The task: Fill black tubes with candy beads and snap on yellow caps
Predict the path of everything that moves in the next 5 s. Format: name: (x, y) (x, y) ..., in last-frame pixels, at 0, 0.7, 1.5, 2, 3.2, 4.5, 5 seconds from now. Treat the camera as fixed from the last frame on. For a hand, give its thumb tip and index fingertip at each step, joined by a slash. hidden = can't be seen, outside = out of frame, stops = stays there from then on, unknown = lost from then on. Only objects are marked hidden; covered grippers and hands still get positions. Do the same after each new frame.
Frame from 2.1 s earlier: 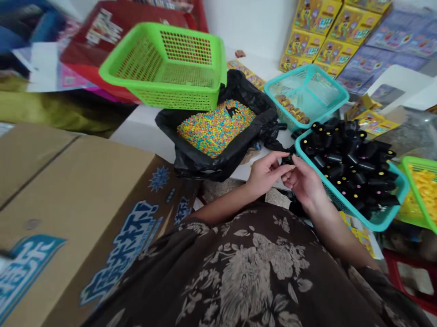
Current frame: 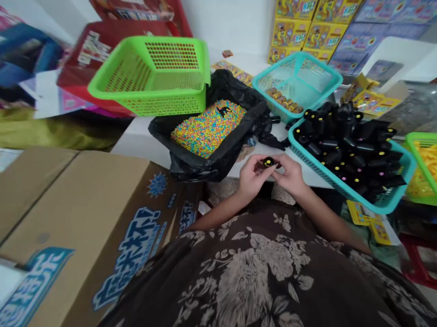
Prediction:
black plastic tube: (269, 163) (303, 189) (311, 195) (320, 200) (293, 183) (299, 183) (298, 183)
yellow plastic cap: hidden hidden hidden (358, 214) (305, 183) (303, 176) (301, 177)
left hand: (275, 166)/(268, 160) (313, 196)/(304, 190) (323, 205)/(311, 196) (328, 211)/(318, 197) (309, 192)/(297, 181) (311, 178)/(294, 177) (311, 178)/(292, 179)
right hand: (266, 167)/(264, 160) (436, 182)/outside (436, 188)/(435, 180) (369, 212)/(352, 207) (306, 178)/(303, 183) (298, 169)/(301, 175) (299, 176)/(298, 171)

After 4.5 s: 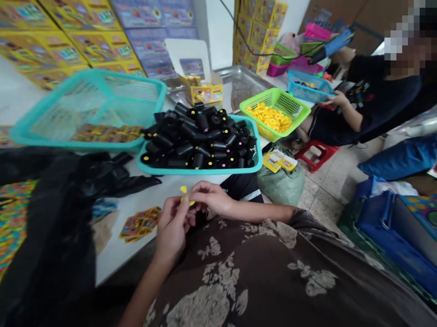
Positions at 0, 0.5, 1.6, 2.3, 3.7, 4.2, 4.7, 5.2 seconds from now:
black plastic tube: (190, 207) (185, 211) (187, 205) (182, 191) stops
yellow plastic cap: (187, 199) (183, 203) (182, 198) (178, 188) stops
black plastic tube: hidden hidden hidden hidden outside (43, 246) (161, 218) (202, 207)
left hand: (190, 198)/(186, 204) (187, 200)/(182, 209) (171, 202)/(181, 206) (136, 213)/(145, 221) (117, 222)/(127, 228) (99, 235)/(114, 233) (169, 219)/(157, 212) (209, 210)/(200, 202)
right hand: (176, 198)/(189, 197) (176, 207)/(182, 197) (184, 208)/(178, 208) (210, 161)/(201, 164) outside (37, 267)/(33, 240) (189, 202)/(182, 199) (270, 126)/(271, 122)

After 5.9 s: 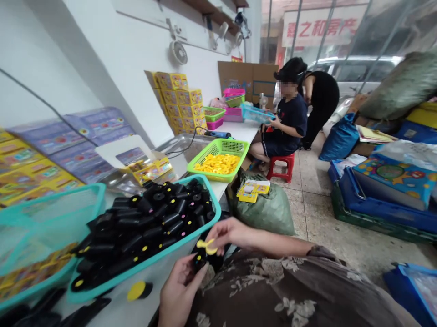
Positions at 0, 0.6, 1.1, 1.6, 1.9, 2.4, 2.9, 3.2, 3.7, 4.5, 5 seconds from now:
black plastic tube: (199, 261) (210, 266) (204, 275) (203, 271) (205, 268) (201, 270) (197, 272) (193, 279) (193, 281) (193, 288) (195, 285)
yellow plastic cap: (208, 247) (213, 260) (205, 267) (202, 263) (205, 261) (198, 265) (197, 264) (195, 272) (197, 270) (192, 281) (193, 278)
left hand: (207, 267)/(196, 259) (222, 266)/(211, 265) (209, 270)/(202, 271) (201, 262)/(202, 266) (204, 259)/(204, 260) (199, 263)/(198, 261) (207, 265)/(204, 261) (208, 267)/(202, 266) (204, 273)/(199, 274) (192, 273)/(187, 276) (193, 271)/(191, 274)
right hand: (209, 245)/(207, 240) (199, 260)/(211, 253) (195, 264)/(208, 262) (190, 260)/(202, 259) (191, 253)/(204, 256) (187, 254)/(201, 256) (191, 255)/(203, 261) (195, 265)/(204, 262) (192, 281)/(199, 272) (186, 282)/(191, 278) (190, 276)/(196, 267)

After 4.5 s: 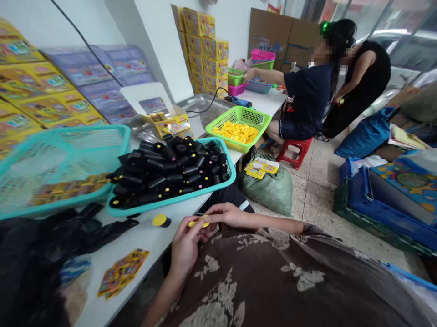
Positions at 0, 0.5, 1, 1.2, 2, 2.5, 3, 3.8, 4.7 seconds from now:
black plastic tube: (204, 230) (206, 228) (206, 228) (207, 230) (203, 234) (191, 241) (185, 224) (173, 223) (173, 223)
yellow plastic cap: (203, 224) (205, 222) (205, 223) (204, 225) (200, 229) (186, 235) (174, 225) (170, 219) (170, 219)
left hand: (206, 217)/(199, 220) (207, 216)/(202, 219) (203, 216)/(203, 223) (201, 217)/(201, 224) (196, 228)/(204, 226) (185, 235)/(192, 236) (165, 236)/(178, 237) (146, 243)/(147, 256) (107, 298)/(114, 305)
right hand: (199, 224)/(202, 223) (203, 220)/(207, 215) (204, 220)/(210, 215) (203, 219)/(210, 214) (198, 238)/(196, 224) (189, 240)/(190, 235) (178, 228)/(177, 226) (194, 172)/(192, 167) outside

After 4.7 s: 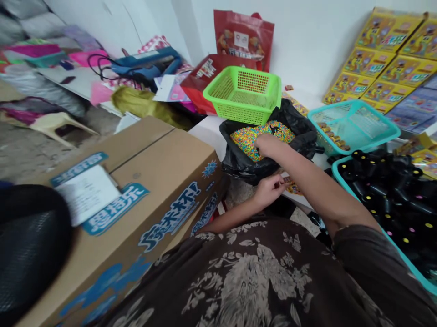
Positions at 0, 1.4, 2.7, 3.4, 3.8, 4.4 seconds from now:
black plastic tube: (256, 144) (322, 207) (346, 234) (326, 219) (331, 225) (326, 216)
yellow plastic cap: hidden hidden (376, 239) (332, 220) (336, 220) (330, 209)
left hand: (289, 184)/(283, 188) (329, 216)/(323, 203) (357, 250)/(348, 229) (337, 231)/(327, 220) (340, 222)/(330, 223) (337, 205)/(322, 212)
right hand: (263, 151)/(257, 151) outside (378, 234)/(373, 219) (333, 211)/(328, 218) (340, 213)/(331, 218) (338, 204)/(324, 206)

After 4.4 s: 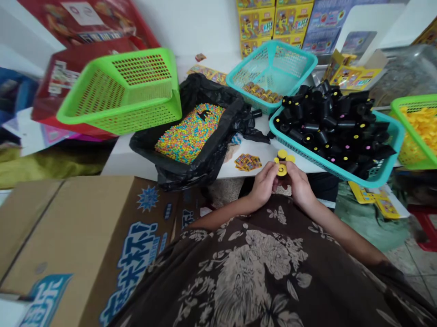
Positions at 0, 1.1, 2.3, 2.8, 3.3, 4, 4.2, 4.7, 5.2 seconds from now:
black plastic tube: (281, 178) (279, 175) (266, 143) hidden hidden (265, 146) stops
yellow plastic cap: (281, 170) (281, 167) (270, 141) hidden hidden (266, 141) stops
black plastic tube: hidden hidden hidden (219, 122) (199, 135) (273, 157) (300, 169) (301, 177) (302, 182)
left hand: (282, 164)/(278, 175) (279, 166)/(275, 174) (274, 146)/(268, 144) (266, 152)/(261, 150) (252, 162)/(250, 161) (272, 166)/(271, 151) (295, 174)/(300, 163) (305, 182)/(308, 174) (303, 187)/(309, 178)
right hand: (285, 162)/(278, 169) (277, 175)/(279, 168) (347, 126)/(352, 118) (219, 129)/(212, 120) (204, 141)/(198, 137) (270, 165)/(273, 156) (300, 175)/(298, 166) (425, 133)/(423, 133) (421, 142)/(427, 139)

